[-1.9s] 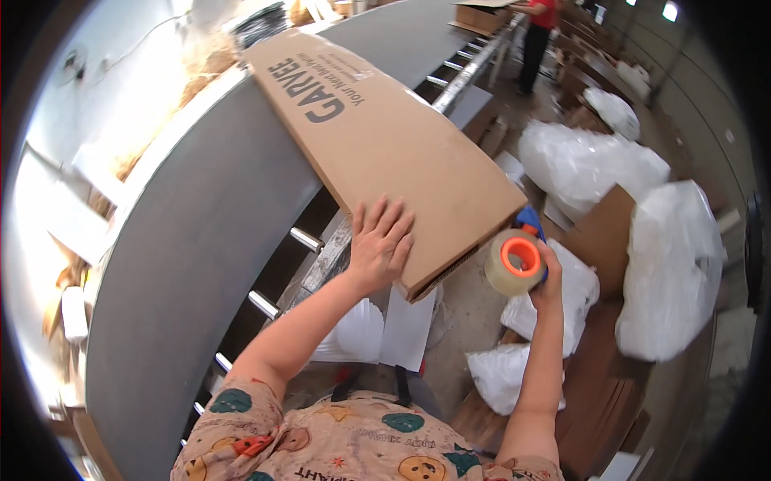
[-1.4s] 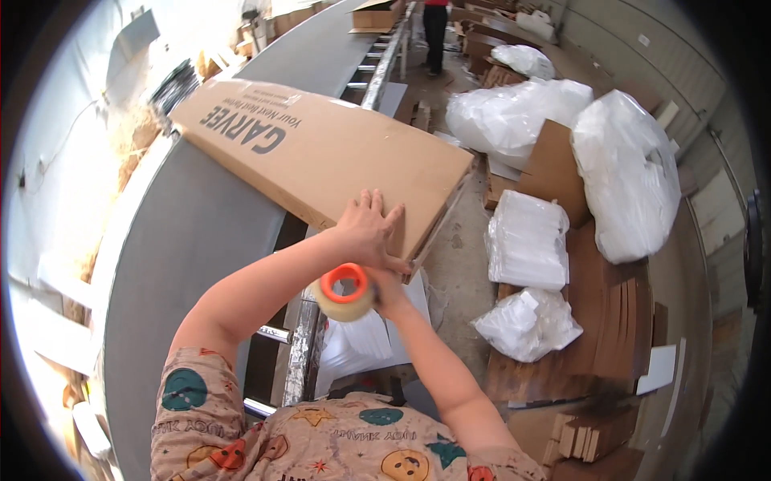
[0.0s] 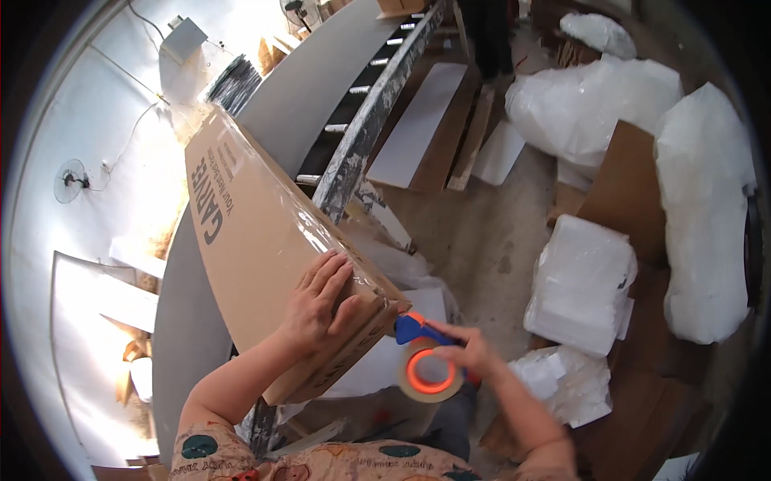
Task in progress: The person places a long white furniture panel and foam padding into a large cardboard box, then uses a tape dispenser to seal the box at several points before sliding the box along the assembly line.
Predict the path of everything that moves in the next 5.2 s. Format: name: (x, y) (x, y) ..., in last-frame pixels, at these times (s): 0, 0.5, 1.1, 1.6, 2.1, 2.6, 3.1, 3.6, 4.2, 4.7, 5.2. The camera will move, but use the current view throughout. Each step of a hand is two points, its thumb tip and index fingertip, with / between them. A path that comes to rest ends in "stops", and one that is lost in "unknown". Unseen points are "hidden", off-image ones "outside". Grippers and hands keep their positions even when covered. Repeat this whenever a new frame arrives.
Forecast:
sealed long GARVEE cardboard box: (275, 247) (192, 341) (182, 351) (227, 283) (202, 326) (164, 375) (144, 364) (187, 296) (188, 412) (188, 412) hidden
blue and orange tape dispenser: (428, 358) (322, 437) (303, 445) (349, 449) (420, 448) (199, 382) (208, 389) (319, 385) (294, 438) outside hidden
left hand: (354, 300)/(349, 266) (305, 377)/(305, 347) (290, 417)/(303, 431) (404, 338)/(413, 319) (394, 369)/(384, 349) (263, 447)/(259, 443) (216, 433)/(213, 434) (228, 381)/(204, 358) (260, 461)/(260, 459) outside outside
right hand: (439, 351)/(431, 325) (328, 434)/(337, 410) (309, 449)/(311, 438) outside (443, 461)/(435, 445) (197, 389)/(198, 373) (207, 390)/(208, 377) (318, 374)/(318, 374) (277, 429)/(287, 432) outside outside

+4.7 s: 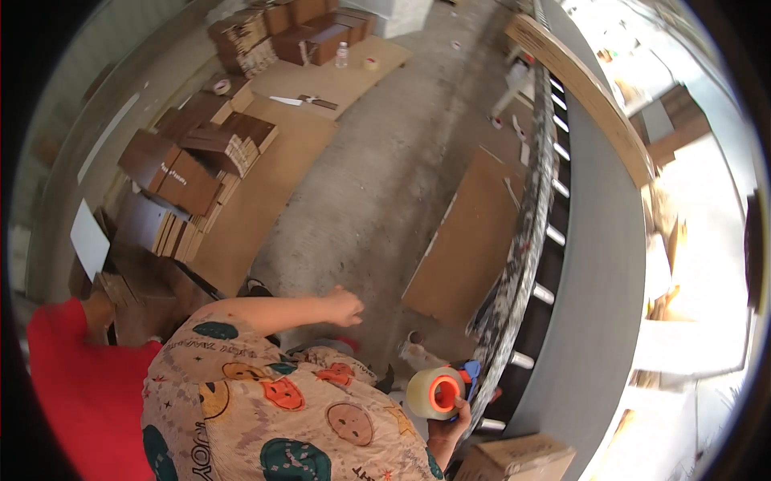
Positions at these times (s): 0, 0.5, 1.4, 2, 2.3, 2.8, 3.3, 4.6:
blue and orange tape dispenser: (441, 391) hidden hidden hidden hidden hidden hidden (594, 284)
stack of white foam sheets: hidden outside outside outside outside outside outside (386, 36)
left hand: (359, 325)/(353, 319) (375, 277)/(369, 271) (415, 102)/(410, 103) (433, 44)/(427, 47) (422, 17)/(418, 20) outside outside (474, 19)/(463, 29)
right hand: (461, 401)/(454, 384) (551, 296)/(562, 293) (536, 149)/(543, 146) (476, 56)/(475, 55) (468, 17)/(467, 17) outside outside outside/(430, 1)

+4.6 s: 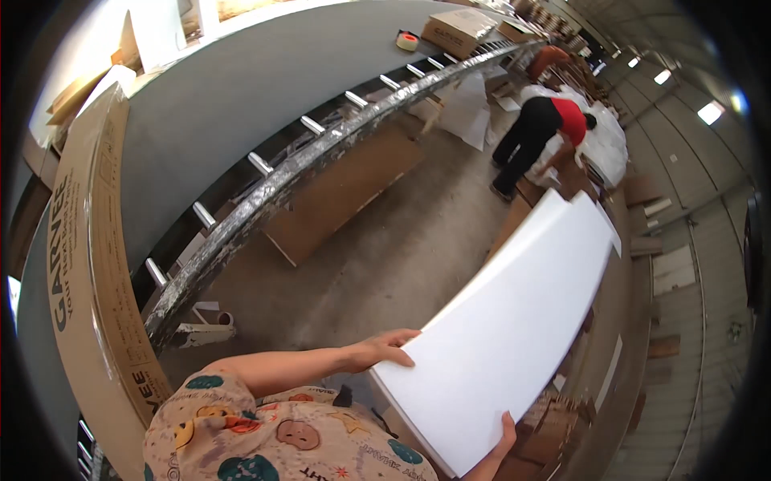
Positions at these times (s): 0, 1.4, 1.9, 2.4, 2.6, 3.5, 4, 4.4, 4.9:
blue and orange tape dispenser: (407, 41) (407, 41) (354, 57) outside (497, 15) (513, 42) (497, 43) (493, 34) (514, 44)
stack of white foam sheets: (506, 331) (543, 62) (532, 44) (537, 71) (536, 74) (512, 64) (492, 80) (489, 77) (498, 69)
left hand: (412, 364)/(425, 340) (398, 48)/(379, 50) (341, 60)/(328, 63) (444, 2)/outside (487, 15)/(482, 11) (513, 43)/(508, 41) (507, 43)/(506, 41) (506, 35)/(501, 33) (518, 41)/(514, 38)
right hand: (510, 414)/(494, 400) (579, 63)/(574, 63) (552, 52)/(546, 53) (548, 85)/(546, 88) (546, 87)/(543, 91) (511, 75)/(508, 78) (481, 92)/(485, 95) (481, 91)/(485, 95) (518, 88)/(518, 91)

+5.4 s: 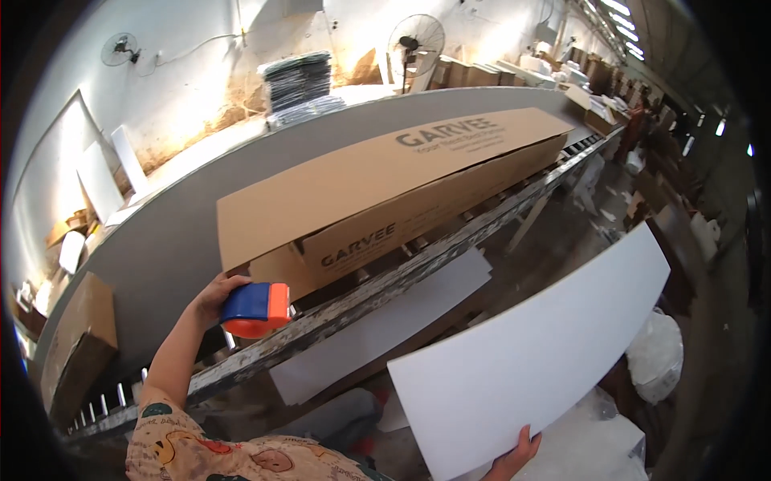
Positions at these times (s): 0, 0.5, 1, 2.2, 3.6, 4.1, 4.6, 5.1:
blue and orange tape dispenser: (255, 309) (212, 205) (197, 189) (236, 213) (585, 227) (544, 164) (552, 133) (552, 133)
single white foam sheet: (530, 367) (476, 206) (398, 190) (394, 221) (491, 151) stops
long GARVEE cardboard box with loose flaps: (392, 192) (387, 136) (325, 132) (364, 142) (513, 156) (496, 151) (475, 160) (465, 150)
left hand: (246, 277)/(253, 276) (196, 194)/(208, 177) (191, 184)/(202, 166) (214, 218)/(223, 202) (543, 193)/(541, 182) (514, 171)/(508, 165) (491, 168)/(475, 156) (497, 186)/(494, 177)
right hand: (528, 423)/(531, 415) (495, 231)/(501, 237) (367, 208)/(375, 233) (344, 206)/(350, 189) (586, 235)/(577, 230) (542, 169)/(537, 166) (529, 148)/(519, 138) (504, 171)/(493, 165)

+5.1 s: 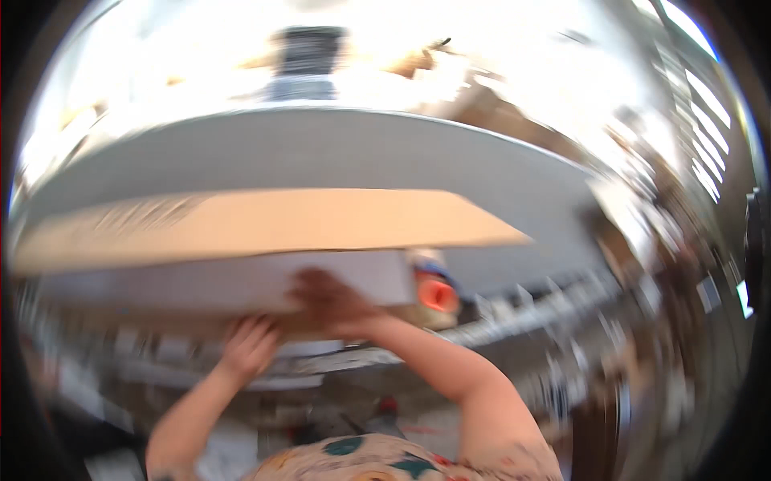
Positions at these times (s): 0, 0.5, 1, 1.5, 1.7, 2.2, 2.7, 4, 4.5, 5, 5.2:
blue and orange tape dispenser: (434, 289) (434, 289) (434, 289) (434, 289) (434, 289) hidden hidden (366, 338) (198, 408) (203, 405) (220, 385)
long GARVEE cardboard box with loose flaps: (241, 253) (221, 256) (262, 251) (248, 257) (237, 260) (162, 279) (164, 280) (204, 281) (123, 271) (115, 280) (118, 276)
left hand: (266, 335)/(266, 320) (247, 330)/(248, 312) (246, 337)/(234, 326) (252, 331)/(242, 301) (250, 332)/(240, 302) (241, 354)/(225, 326) (233, 353)/(223, 311) (202, 340)/(200, 308) (209, 330)/(205, 302) (194, 336)/(200, 316) (229, 334)/(238, 311)
right hand: (304, 316)/(286, 297) (236, 325)/(211, 275) (294, 328)/(271, 291) (265, 315)/(267, 273) (269, 279)/(284, 243) (243, 187)/(255, 187) (240, 195)/(247, 197) (361, 320)/(373, 308) (253, 404)/(275, 370) (231, 396)/(253, 376) (227, 355)/(248, 341)

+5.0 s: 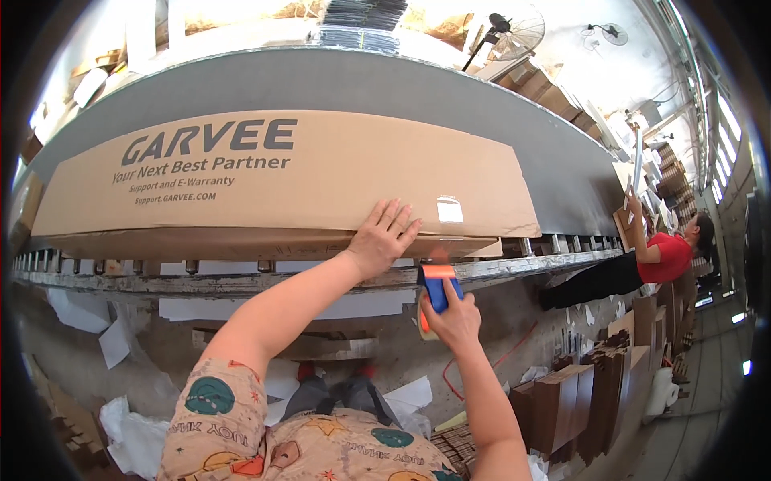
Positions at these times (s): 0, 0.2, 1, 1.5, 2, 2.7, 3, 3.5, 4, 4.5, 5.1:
blue and orange tape dispenser: (436, 298) (451, 273) (367, 341) (287, 282) (322, 321) (250, 174) stops
long GARVEE cardboard box with loose flaps: (289, 186) (282, 184) (234, 197) (179, 199) (182, 195) (124, 213) (109, 204) (97, 202) (98, 202) (112, 193) (92, 199)
left hand: (397, 241)/(415, 220) (427, 240)/(443, 218) (265, 240)/(259, 209) (263, 239)/(261, 216) (299, 233)/(302, 198) (115, 252)/(94, 236) (114, 255)/(99, 237) (114, 242)/(108, 242) (103, 262)/(97, 247) (108, 250)/(99, 207) (101, 249)/(97, 223)
right hand: (427, 297)/(448, 275) (432, 256)/(437, 247) (360, 338)/(366, 304) (265, 284)/(297, 255) (308, 302)/(311, 286) (149, 220)/(144, 188) (148, 226)/(140, 204) (132, 235)/(120, 225) (139, 244)/(126, 225) (120, 264)/(111, 243) (111, 215)/(122, 185)

